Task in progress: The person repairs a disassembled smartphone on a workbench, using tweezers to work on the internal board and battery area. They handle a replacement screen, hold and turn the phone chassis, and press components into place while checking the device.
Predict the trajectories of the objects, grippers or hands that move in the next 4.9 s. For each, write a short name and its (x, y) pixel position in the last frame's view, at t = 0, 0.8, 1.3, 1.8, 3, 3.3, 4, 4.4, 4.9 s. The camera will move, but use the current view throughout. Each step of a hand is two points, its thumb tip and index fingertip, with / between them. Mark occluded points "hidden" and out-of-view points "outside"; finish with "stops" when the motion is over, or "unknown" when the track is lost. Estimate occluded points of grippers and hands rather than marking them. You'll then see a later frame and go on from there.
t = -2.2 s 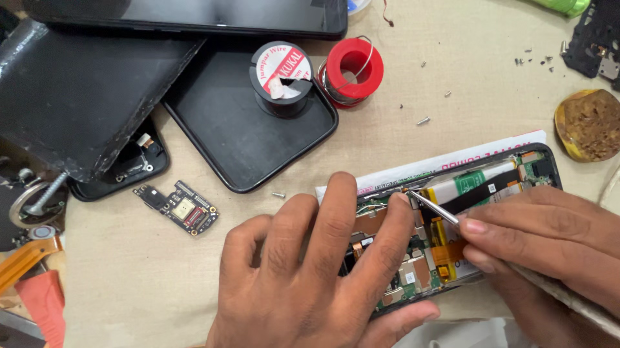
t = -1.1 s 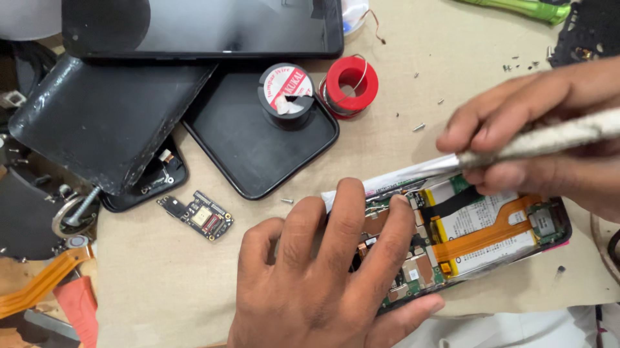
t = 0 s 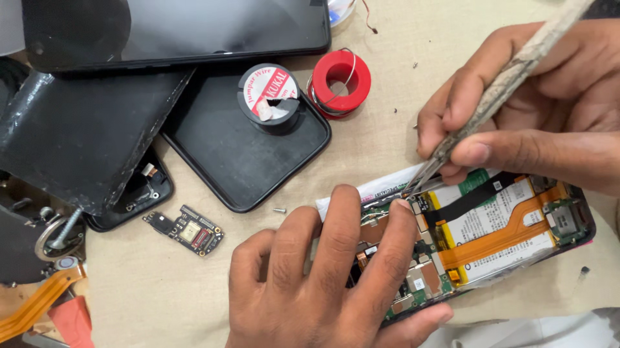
metal tweezers with wrapped handle: (499, 95) (510, 101) (499, 98) (507, 91) (498, 166) (500, 166) (499, 155) (491, 130) (498, 156)
left hand: (453, 305)/(394, 211) (453, 308)/(394, 212) (452, 307)/(394, 212) (447, 310)/(389, 214) (443, 310)/(373, 224) (445, 311)/(374, 224) (443, 311)/(373, 226) (446, 312)/(374, 228) (440, 313)/(372, 225)
right hand: (463, 142)/(458, 126) (469, 150)/(467, 129) (462, 144)/(455, 128) (472, 135)/(470, 112) (452, 194)/(453, 180) (451, 194)/(455, 171) (451, 183)/(455, 158) (443, 175)/(441, 156) (448, 192)/(445, 167)

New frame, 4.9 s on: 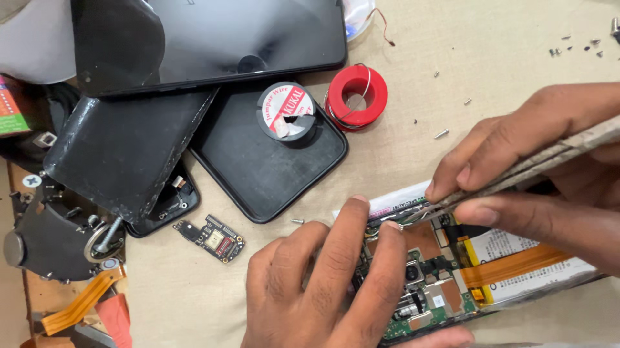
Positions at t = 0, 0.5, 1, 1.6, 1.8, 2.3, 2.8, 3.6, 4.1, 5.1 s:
metal tweezers with wrapped handle: (528, 169) (523, 189) (520, 193) (528, 186) (515, 196) (514, 203) (511, 204) (509, 219) (496, 233) (513, 226)
open-backed smartphone with ACTIVE screen film: (477, 254) (476, 252) (474, 253) (474, 254) (472, 253) (472, 253) (473, 256) (467, 255) (462, 256) (468, 258)
left hand: (462, 332)/(391, 236) (464, 328)/(391, 238) (461, 323)/(395, 240) (453, 316)/(391, 236) (448, 303)/(388, 236) (399, 262)/(397, 239) (403, 263)/(397, 237) (397, 258)/(396, 233) (395, 247)/(388, 235) (401, 257)/(396, 237)
right hand: (472, 206)/(468, 180) (466, 214)/(462, 196) (467, 216)/(466, 205) (480, 211)/(481, 188) (491, 211)/(494, 186) (493, 220)/(490, 188) (488, 223)/(487, 191) (487, 227)/(496, 206) (483, 235)/(492, 214) (483, 238)/(500, 220)

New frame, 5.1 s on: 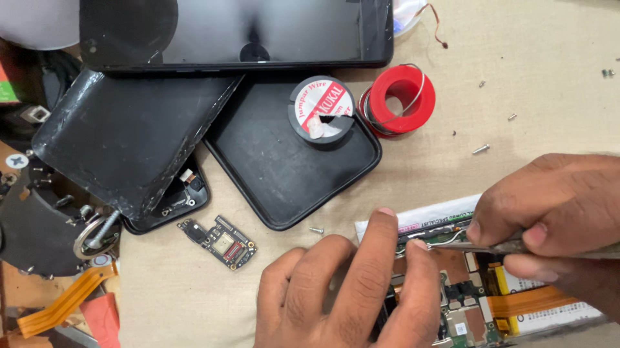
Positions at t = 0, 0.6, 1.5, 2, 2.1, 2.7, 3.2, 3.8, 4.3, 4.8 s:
metal tweezers with wrapped handle: (542, 250) (541, 252) (536, 253) (534, 250) (533, 248) (529, 247) (523, 243) (534, 246) (534, 251) (530, 264)
open-backed smartphone with ACTIVE screen film: (502, 284) (502, 284) (502, 285) (487, 288) (484, 292) (486, 294) (491, 292) (501, 289) stops
left hand: (424, 274)/(423, 253) (421, 270)/(421, 253) (427, 275)/(425, 257) (404, 277)/(409, 260) (400, 277)/(403, 259) (400, 275)/(409, 258) (409, 280)/(409, 256) (421, 282)/(422, 258) (423, 280)/(422, 259) (421, 276)/(419, 258)
right hand: (506, 259)/(529, 244) (502, 267)/(534, 259) (497, 250)/(528, 235) (476, 260)/(486, 235) (469, 259)/(482, 233) (463, 259)/(472, 246) (480, 252)/(498, 243) (503, 250)/(518, 229) (504, 257)/(517, 235) (501, 260)/(518, 245)

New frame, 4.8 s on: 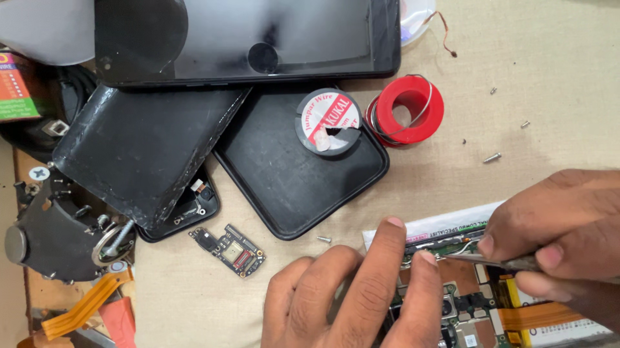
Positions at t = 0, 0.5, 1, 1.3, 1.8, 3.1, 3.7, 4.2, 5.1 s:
metal tweezers with wrapped handle: (542, 267) (531, 277) (533, 276) (540, 274) (540, 272) (539, 273) (554, 262) hidden outside
open-backed smartphone with ACTIVE screen film: (512, 294) (510, 295) (512, 294) (512, 296) (509, 298) (512, 298) (508, 300) (513, 279) (462, 155)
left hand: (430, 278)/(428, 260) (434, 280)/(427, 257) (436, 279)/(434, 261) (435, 280)/(434, 259) (431, 280)/(432, 261) (438, 286)/(434, 267) (435, 290)/(428, 256) outside/(413, 246) (404, 158)/(400, 117)
right hand: (512, 262)/(530, 248) (505, 262)/(517, 253) (510, 267)/(524, 254) (512, 266)/(536, 254) (507, 270)/(536, 258) (498, 268)/(529, 262) (502, 266)/(523, 254) (555, 195)/(550, 173) (479, 48)/(478, 30)

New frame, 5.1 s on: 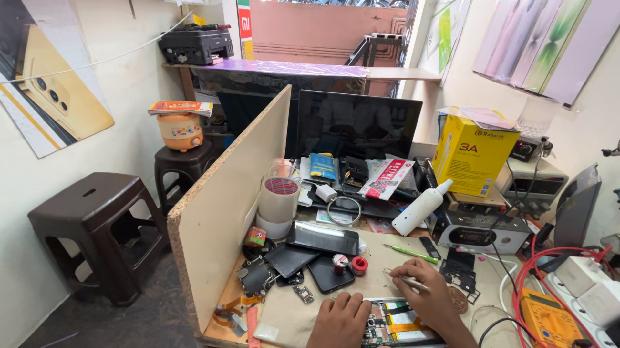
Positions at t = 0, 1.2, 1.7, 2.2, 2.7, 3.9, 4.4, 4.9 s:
metal tweezers with wrapped handle: (409, 281) (399, 278) (398, 264) (401, 268) (406, 268) stops
open-backed smartphone with ACTIVE screen film: (395, 323) (392, 325) (390, 325) (396, 325) (395, 324) (393, 332) (391, 335) (390, 337)
left hand: (370, 322)/(368, 299) (374, 325)/(369, 298) outside/(366, 304) outside/(366, 310) outside/(364, 307) outside/(356, 306) outside/(359, 312) outside/(370, 317)
right hand: (396, 281)/(394, 274) (396, 293)/(394, 280) (399, 283)/(403, 266) (404, 292)/(414, 276) (400, 297)/(410, 279) (391, 347)/(397, 301) outside/(397, 302) outside/(396, 304)

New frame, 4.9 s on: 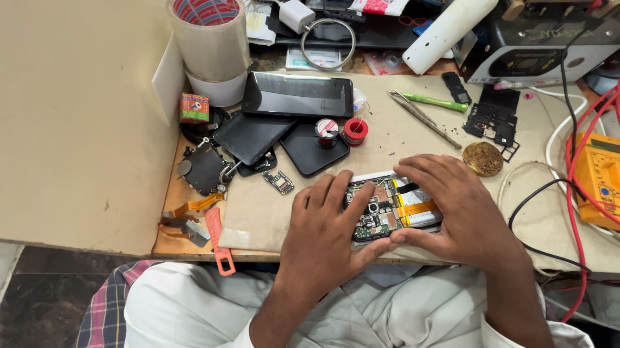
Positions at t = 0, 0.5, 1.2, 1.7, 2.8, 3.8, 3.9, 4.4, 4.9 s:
open-backed smartphone with ACTIVE screen film: (392, 207) (400, 204) (405, 231) (402, 188) (360, 195) stops
left hand: (389, 246)/(367, 188) (395, 247)/(369, 182) (388, 268)/(373, 210) (382, 213)/(383, 179) (360, 203)/(342, 163) stops
right hand: (391, 239)/(401, 167) (408, 244)/(404, 164) (446, 249)/(417, 210) (415, 210)/(419, 183) (370, 216)/(400, 177) (371, 218)/(397, 179) stops

